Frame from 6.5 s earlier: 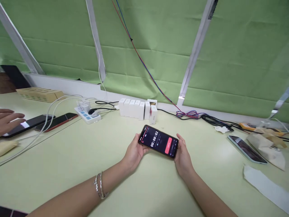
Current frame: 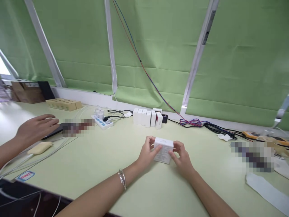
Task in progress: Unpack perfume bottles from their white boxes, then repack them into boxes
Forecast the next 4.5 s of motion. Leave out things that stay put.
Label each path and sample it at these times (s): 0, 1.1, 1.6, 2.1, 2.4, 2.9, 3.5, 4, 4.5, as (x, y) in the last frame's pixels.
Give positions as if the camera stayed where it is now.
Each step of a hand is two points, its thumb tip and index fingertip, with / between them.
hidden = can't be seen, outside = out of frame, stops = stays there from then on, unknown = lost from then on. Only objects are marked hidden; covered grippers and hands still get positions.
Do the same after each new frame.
white perfume box with green picture: (163, 151) (165, 153) (165, 149) (166, 155) (161, 154) (164, 151) (166, 149) stops
small clear bottle cap: hidden hidden hidden hidden hidden (148, 133) hidden hidden (134, 128)
left hand: (161, 145)/(156, 142) (158, 141)/(159, 143) (155, 144)/(160, 138) (157, 146)/(163, 147) (156, 157)/(164, 154) (152, 136)/(153, 134) (144, 142)/(145, 141) (146, 127)/(147, 129) (158, 140)/(159, 140)

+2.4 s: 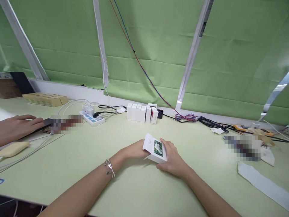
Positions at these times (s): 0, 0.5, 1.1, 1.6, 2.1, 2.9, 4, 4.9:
white perfume box with green picture: (156, 150) (159, 146) (162, 144) (163, 142) (163, 143) (162, 145) (179, 144) (182, 146)
small clear bottle cap: hidden (142, 128) hidden hidden (126, 124) stops
left hand: (151, 153)/(159, 150) (146, 132)/(147, 130) (138, 138)/(139, 137) (140, 122)/(141, 124) (153, 135)/(153, 135) (155, 143)/(157, 146) (145, 139)/(147, 140) (158, 145)/(154, 145)
right hand: (159, 165)/(160, 139) (161, 160)/(163, 137) (160, 157)/(166, 136) (160, 156)/(168, 133) (160, 157)/(168, 133) (158, 160)/(165, 134) (175, 150)/(178, 135) (156, 157)/(155, 147)

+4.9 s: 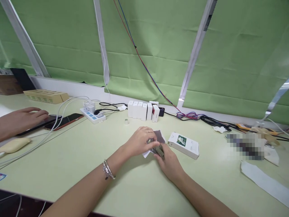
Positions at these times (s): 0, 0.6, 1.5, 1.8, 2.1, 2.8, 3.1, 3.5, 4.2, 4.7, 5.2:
white cardboard insert: (154, 140) (156, 142) (158, 142) (158, 141) (152, 146) (143, 153) (141, 159) (133, 150) (137, 140) stops
round glass perfume bottle: (158, 149) (159, 152) (160, 151) (160, 150) (159, 152) (156, 154) (155, 153) (157, 151) (160, 149) (160, 146) (150, 121)
left hand: (159, 143)/(156, 143) (158, 142)/(153, 144) (158, 140)/(153, 147) (159, 140)/(153, 146) (162, 144)/(152, 143) (155, 156)/(147, 152) (152, 143)/(144, 146) (134, 142)/(133, 149) (131, 121)/(132, 118) (137, 122)/(137, 118) (147, 124)/(148, 119)
right hand: (157, 154)/(156, 145) (158, 155)/(155, 146) (161, 157)/(155, 145) (161, 157)/(156, 145) (160, 156)/(156, 150) (159, 162)/(152, 153) (161, 163)/(152, 153) (159, 157)/(156, 149) (160, 152)/(159, 147) (160, 149)/(160, 143) (163, 149)/(168, 140)

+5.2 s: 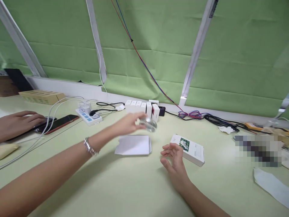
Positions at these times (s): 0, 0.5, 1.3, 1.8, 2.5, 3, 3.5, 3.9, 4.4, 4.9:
white perfume box with green picture: (188, 149) (188, 149) (188, 149) (188, 149) (185, 148) (177, 146) (167, 141) (167, 143) (156, 145) (147, 142)
white cardboard insert: (134, 145) (134, 145) (137, 143) (135, 146) (115, 133) (106, 137) stops
round glass perfume bottle: (148, 124) (126, 116) stops
left hand: (144, 127)/(146, 121) (125, 115)/(124, 114) (144, 144)/(146, 137) (143, 153)/(144, 145) (120, 135)/(118, 129) (167, 156)/(169, 154) (162, 151)/(161, 146) (159, 146)/(164, 149) (154, 143)/(152, 138) (130, 130)/(128, 122)
right hand: (162, 157)/(169, 146) (163, 153)/(165, 146) (163, 156)/(162, 154) (164, 155)/(162, 155) (182, 154)/(185, 139) (176, 151)/(174, 136) (168, 148)/(166, 142) (171, 147)/(171, 141) (165, 152)/(162, 152) (167, 149)/(166, 149)

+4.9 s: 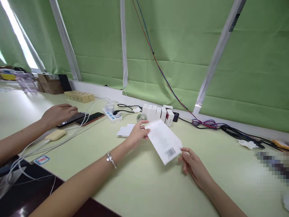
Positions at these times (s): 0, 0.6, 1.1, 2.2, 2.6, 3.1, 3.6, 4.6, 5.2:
white perfume box with green picture: (163, 141) (132, 129) (134, 132) (125, 141) (128, 137) (129, 129) (131, 128) (132, 124) (132, 124)
white perfume box: (145, 111) (145, 111) (145, 111) (145, 111) (145, 111) (145, 111) (145, 111) (142, 98) (180, 148)
white cardboard insert: (128, 131) (128, 131) (134, 137) (125, 148) (128, 143) (128, 134) (131, 132) (130, 130) (130, 130)
left hand: (149, 128)/(147, 122) (127, 128)/(127, 123) (128, 133)/(133, 130) (123, 141)/(128, 137) (136, 145)/(140, 136) (136, 135)/(140, 130) (140, 130)/(143, 123) (146, 99)/(142, 87) (185, 147)/(175, 129)
right hand: (182, 150)/(180, 151) (182, 151)/(179, 154) (182, 151)/(180, 154) (183, 151)/(180, 154) (183, 152)/(180, 155) (182, 152)/(180, 156) (183, 151)/(180, 156) (182, 148)/(179, 153) (188, 152)/(193, 144)

